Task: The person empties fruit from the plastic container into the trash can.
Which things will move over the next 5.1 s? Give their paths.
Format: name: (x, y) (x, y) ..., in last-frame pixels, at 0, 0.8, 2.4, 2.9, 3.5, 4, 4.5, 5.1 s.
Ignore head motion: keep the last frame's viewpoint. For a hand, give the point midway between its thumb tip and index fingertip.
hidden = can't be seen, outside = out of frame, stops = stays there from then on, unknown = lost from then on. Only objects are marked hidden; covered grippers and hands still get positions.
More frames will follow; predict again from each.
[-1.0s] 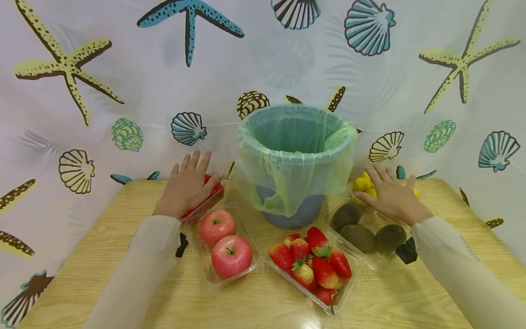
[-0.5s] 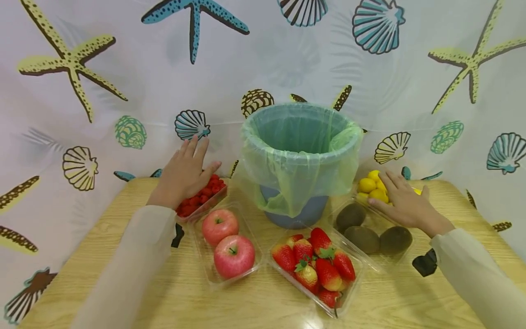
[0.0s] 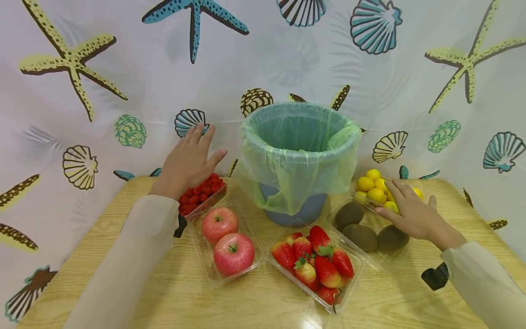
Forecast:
clear plastic loquat tray: (385, 196) (385, 196) (385, 196) (389, 196) (388, 194) (391, 200) (395, 198) (406, 177)
bunch of yellow loquats: (379, 191) (379, 191) (379, 191) (392, 192) (387, 187) (391, 198) (393, 196) (406, 174)
left hand: (211, 141) (230, 131) (250, 132) unknown
right hand: (354, 191) (366, 204) (388, 203) (387, 202) (384, 200) (390, 205) (385, 200) (401, 175)

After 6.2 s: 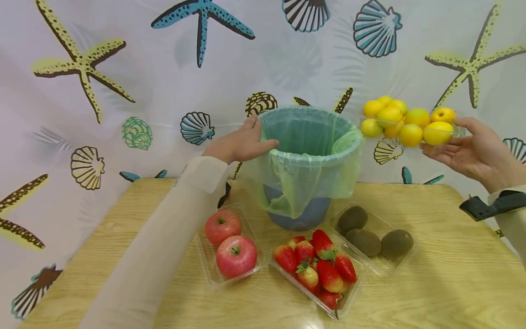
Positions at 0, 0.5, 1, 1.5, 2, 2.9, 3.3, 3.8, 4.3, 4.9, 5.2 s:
clear plastic loquat tray: (408, 124) (388, 112) (347, 111) (324, 120) (318, 128) stops
bunch of yellow loquats: (406, 122) (386, 110) (345, 109) (324, 118) (320, 128) (320, 138) (303, 143) (309, 149) (306, 148) hidden hidden
right hand: (410, 125) (390, 113) (353, 112) (335, 112) (322, 113) (314, 121) (313, 120) (312, 121) (316, 118) (316, 116) (322, 114)

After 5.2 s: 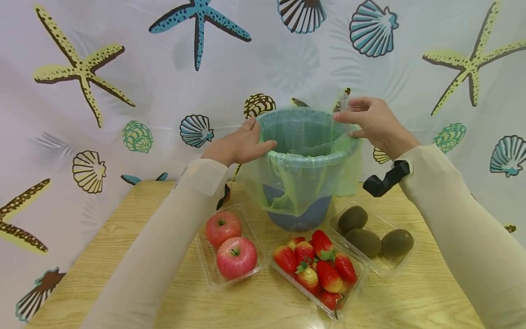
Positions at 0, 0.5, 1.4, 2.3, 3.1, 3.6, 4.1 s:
clear plastic loquat tray: (316, 125) (319, 124) (371, 121) (416, 148) (395, 192) (387, 203) (385, 205)
right hand: (319, 115) (330, 110) (379, 119) (414, 148) (395, 190) (382, 199) (381, 206)

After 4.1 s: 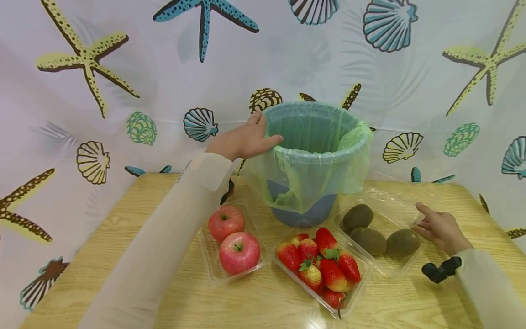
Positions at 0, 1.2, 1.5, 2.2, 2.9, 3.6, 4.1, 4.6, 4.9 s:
clear plastic kiwi tray: (380, 234) (380, 234) (380, 234) (380, 234) (379, 233) (381, 234) (386, 231) (400, 223) (413, 214)
three brown kiwis: (378, 234) (378, 234) (378, 234) (378, 234) (376, 232) (380, 233) (384, 229) (400, 220) (413, 211)
right hand: (387, 205) (393, 221) (390, 231) (379, 249) (379, 240) (379, 239) (387, 237) (403, 227) (415, 217)

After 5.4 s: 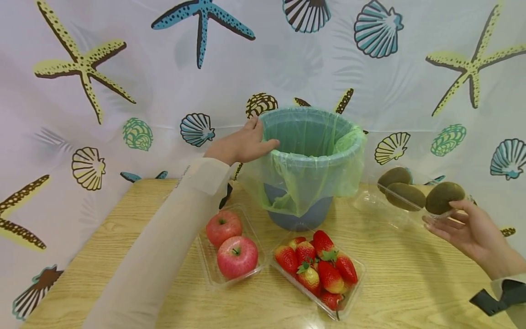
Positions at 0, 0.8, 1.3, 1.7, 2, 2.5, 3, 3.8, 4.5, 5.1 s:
clear plastic kiwi tray: (417, 196) (423, 153) (412, 128) (390, 119) (369, 121) (339, 123) (321, 128) stops
three brown kiwis: (417, 192) (423, 149) (412, 124) (390, 113) (370, 115) (343, 116) (327, 120) (312, 136) (313, 146) (314, 147)
right hand: (414, 196) (424, 157) (417, 134) (392, 122) (372, 120) (349, 113) (329, 114) (316, 120) (313, 122) (308, 125)

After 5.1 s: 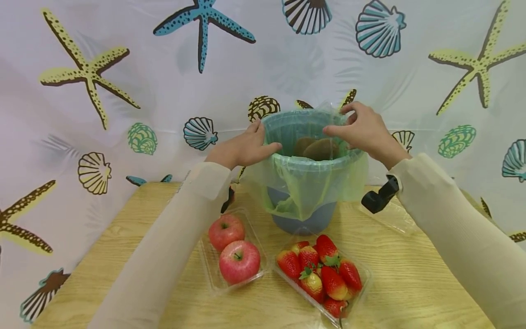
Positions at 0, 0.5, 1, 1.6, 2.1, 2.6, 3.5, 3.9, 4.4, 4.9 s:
clear plastic kiwi tray: (323, 133) (322, 133) (321, 130) (326, 128) (359, 125) (393, 128) (407, 181) (414, 206) (397, 231) (387, 239)
right hand: (310, 127) (310, 127) (318, 120) (339, 113) (362, 116) (400, 118) unknown

